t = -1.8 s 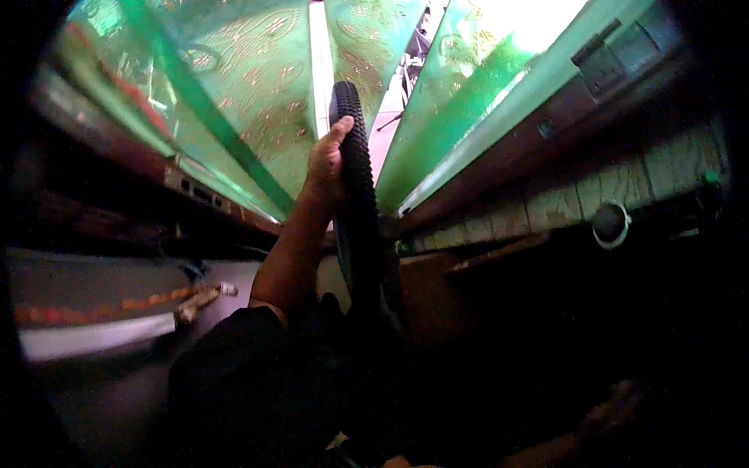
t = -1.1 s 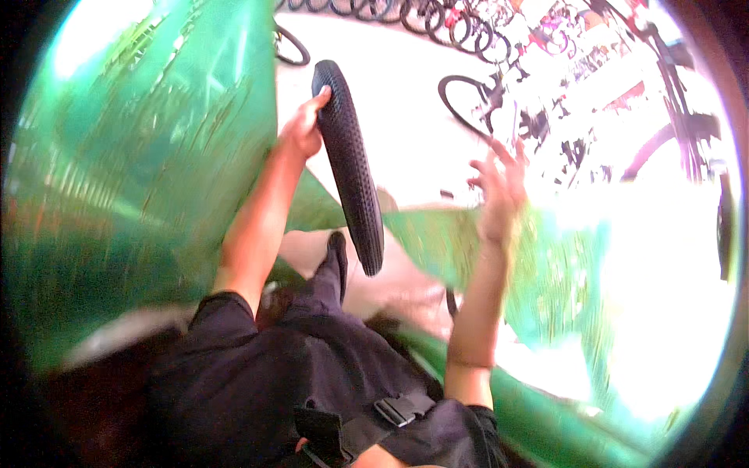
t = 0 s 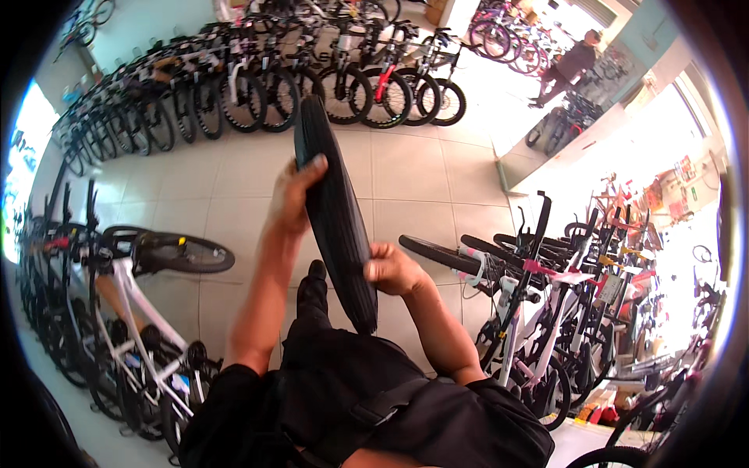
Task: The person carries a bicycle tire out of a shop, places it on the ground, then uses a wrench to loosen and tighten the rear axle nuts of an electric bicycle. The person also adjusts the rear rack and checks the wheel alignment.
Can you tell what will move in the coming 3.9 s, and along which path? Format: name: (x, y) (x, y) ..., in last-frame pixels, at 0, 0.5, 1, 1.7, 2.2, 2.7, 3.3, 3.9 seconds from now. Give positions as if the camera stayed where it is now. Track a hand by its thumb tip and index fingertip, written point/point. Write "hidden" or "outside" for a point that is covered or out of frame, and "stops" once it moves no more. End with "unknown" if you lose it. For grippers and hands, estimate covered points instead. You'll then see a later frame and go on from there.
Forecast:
black bicycle tire: (336, 214) (458, 109) (499, 76) (529, 65) (537, 57) (542, 57) stops
left hand: (328, 164)/(327, 160) (467, 112)/(468, 110) (506, 53)/(511, 64) (534, 55)/(538, 61) (541, 50)/(542, 53) (547, 56)/(547, 60) (550, 54)/(550, 57) (549, 47)/(550, 50)
right hand: (368, 270)/(347, 261) (470, 130)/(458, 128) (497, 87)/(493, 86) (530, 69)/(527, 70) (541, 65)/(535, 65) (549, 61)/(546, 62) stops

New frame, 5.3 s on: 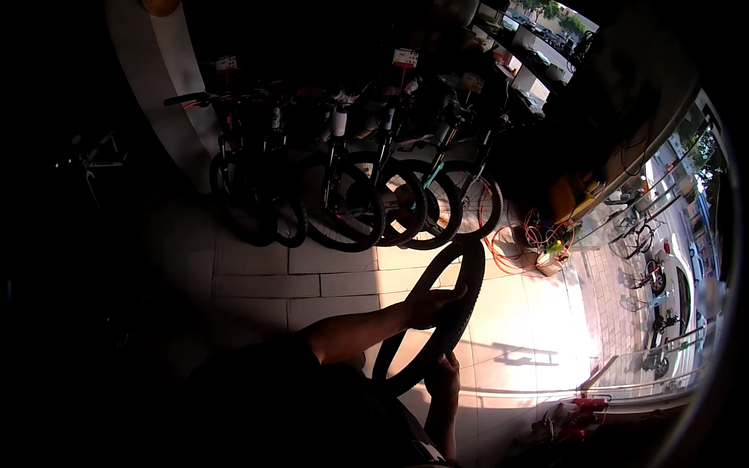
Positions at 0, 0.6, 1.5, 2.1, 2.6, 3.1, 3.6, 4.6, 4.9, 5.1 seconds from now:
black bicycle tire: (431, 316) (494, 302) (589, 295) (628, 320) (645, 308) (661, 304) (665, 296) (659, 273) (659, 262) (655, 259)
left hand: (468, 293)/(475, 306) (523, 283)/(521, 293) (599, 299)/(599, 299) (634, 319)/(632, 324) (653, 309)/(652, 316) (669, 302)/(668, 306) (670, 287)/(671, 291) (666, 273)/(665, 277) (665, 255)/(664, 259) (660, 256)/(660, 261)
right hand: (445, 356)/(438, 346) (502, 333)/(494, 324) (603, 301)/(590, 304) (631, 330)/(623, 330) (651, 325)/(645, 324) (663, 320)/(658, 319) (669, 310)/(663, 310) (666, 281)/(661, 281) (665, 276)/(660, 276) (660, 265)/(656, 267)

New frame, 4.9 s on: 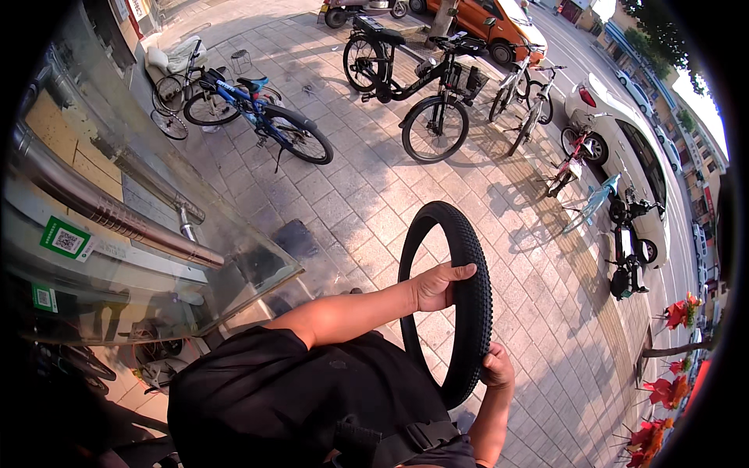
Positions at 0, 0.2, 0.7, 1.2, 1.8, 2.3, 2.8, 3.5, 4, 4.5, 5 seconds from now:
black bicycle tire: (447, 304) (447, 262) (428, 168) (405, 101) (356, 49) (326, 30) (314, 27) (310, 36) (295, 31) (281, 38) (281, 54)
wire stool with checkered seat: hidden hidden (242, 60) (242, 60) (242, 60) (242, 60) (242, 60) (242, 60) (242, 60) (236, 63) (254, 48)
left hand: (474, 268)/(484, 275) (465, 252)/(478, 260) (429, 145)/(439, 151) (410, 99)/(420, 104) (383, 64)/(386, 65) (299, 70)/(300, 72) (276, 46)/(277, 48) (249, 48)/(248, 52) (244, 53)/(243, 54) (235, 63)/(236, 65) (251, 47)/(250, 47)
right hand: (490, 359)/(470, 344) (487, 280)/(475, 276) (457, 179)/(448, 180) (410, 96)/(408, 101) (360, 40)/(360, 45) (326, 24)/(328, 28) (312, 22)/(317, 27) (308, 33)/(313, 37) (296, 25)/(301, 28) (279, 25)/(282, 27) (282, 40)/(282, 45)

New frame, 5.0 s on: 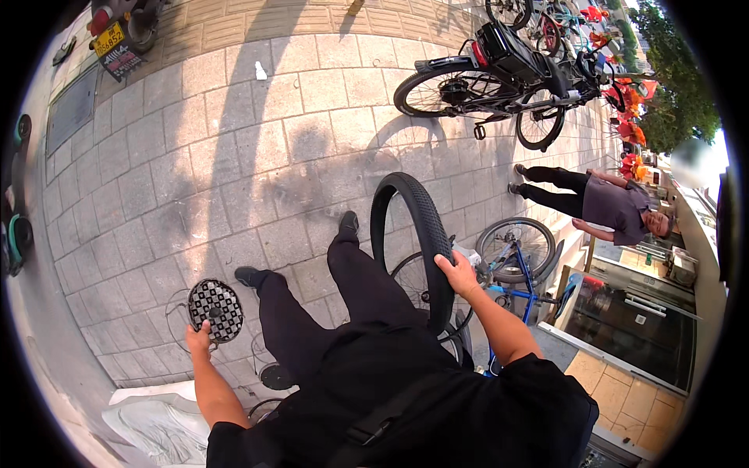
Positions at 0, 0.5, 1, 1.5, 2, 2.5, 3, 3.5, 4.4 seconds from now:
black bicycle tire: (413, 255) (424, 246) (415, 254) (386, 263) (332, 279) (294, 264) (309, 258) stops
wire stool with checkered seat: (211, 312) (294, 165) (365, 151) (344, 155) (310, 142) (327, 130) hidden hidden hidden
left hand: (209, 323)/(204, 322) (277, 174)/(270, 170) (360, 139)/(350, 136) (343, 144)/(337, 141) (309, 142)/(309, 141) (313, 136)/(315, 144) (338, 133)/(345, 137) (438, 160)/(446, 163) (432, 206)/(440, 216)
right hand: (439, 258)/(445, 257) (460, 244)/(455, 247) (453, 252)/(447, 261) (414, 261)/(415, 275) (327, 258)/(324, 275) (261, 229)/(260, 239) (370, 207)/(366, 209) (367, 218)/(361, 218) (469, 281)/(477, 288)

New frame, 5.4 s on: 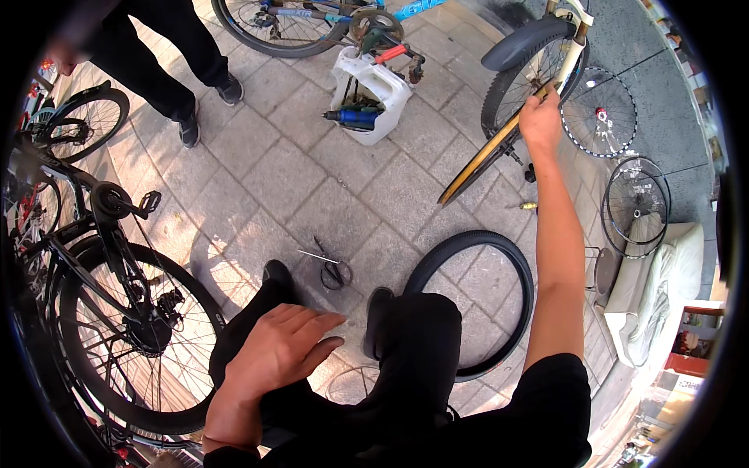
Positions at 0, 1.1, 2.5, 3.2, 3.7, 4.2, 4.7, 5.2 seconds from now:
bare spoked wheel with yellow rim tape: (501, 143) (517, 136) stops
white plastic tool caddy: (369, 96) (371, 101) (376, 252) (385, 264) stops
silver open-end wrench: hidden hidden hidden hidden (433, 257) (437, 256) (469, 267) (470, 261)
left hand: (338, 346)/(340, 321) (322, 361)/(326, 337) (302, 315)/(299, 288) (303, 314)/(300, 287) (306, 315)/(303, 289) stops
right hand: (539, 96)/(550, 91) (397, 90)/(402, 74) (411, 259)/(417, 244) (449, 254)/(452, 251) (437, 258)/(443, 266) (440, 254)/(456, 267) (492, 265)/(496, 282) (494, 253)/(496, 275)

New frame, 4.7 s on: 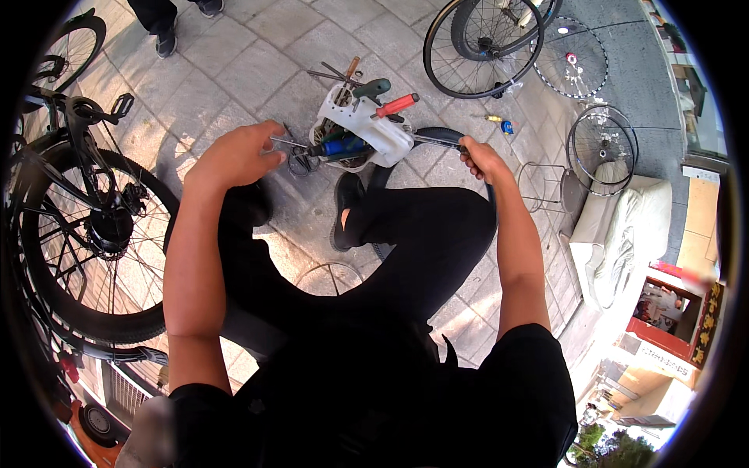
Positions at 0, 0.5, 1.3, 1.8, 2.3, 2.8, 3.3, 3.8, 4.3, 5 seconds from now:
wire stool with checkered seat: (330, 284) (330, 284) (330, 284) (320, 291) (312, 296) (281, 321) (261, 320) stops
silver open-end wrench: (438, 142) (438, 140) (463, 111) (356, 99) (202, 194) (174, 201) (151, 224) (141, 203) (146, 196) (149, 190)
left hand: (279, 157)/(278, 134) (280, 155)/(280, 132) (304, 148)/(303, 124) (180, 297)/(178, 280) (304, 330)/(306, 325) (264, 348)/(267, 344) (185, 353)/(187, 349) unknown
right hand: (461, 140)/(465, 158) (462, 132)/(464, 156) (461, 99)/(483, 122) (416, 122)/(388, 118) (228, 208)/(217, 210) (184, 220)/(182, 220) (156, 226)/(169, 233) (146, 207)/(160, 206) (149, 202)/(167, 201) (148, 196)/(173, 195)

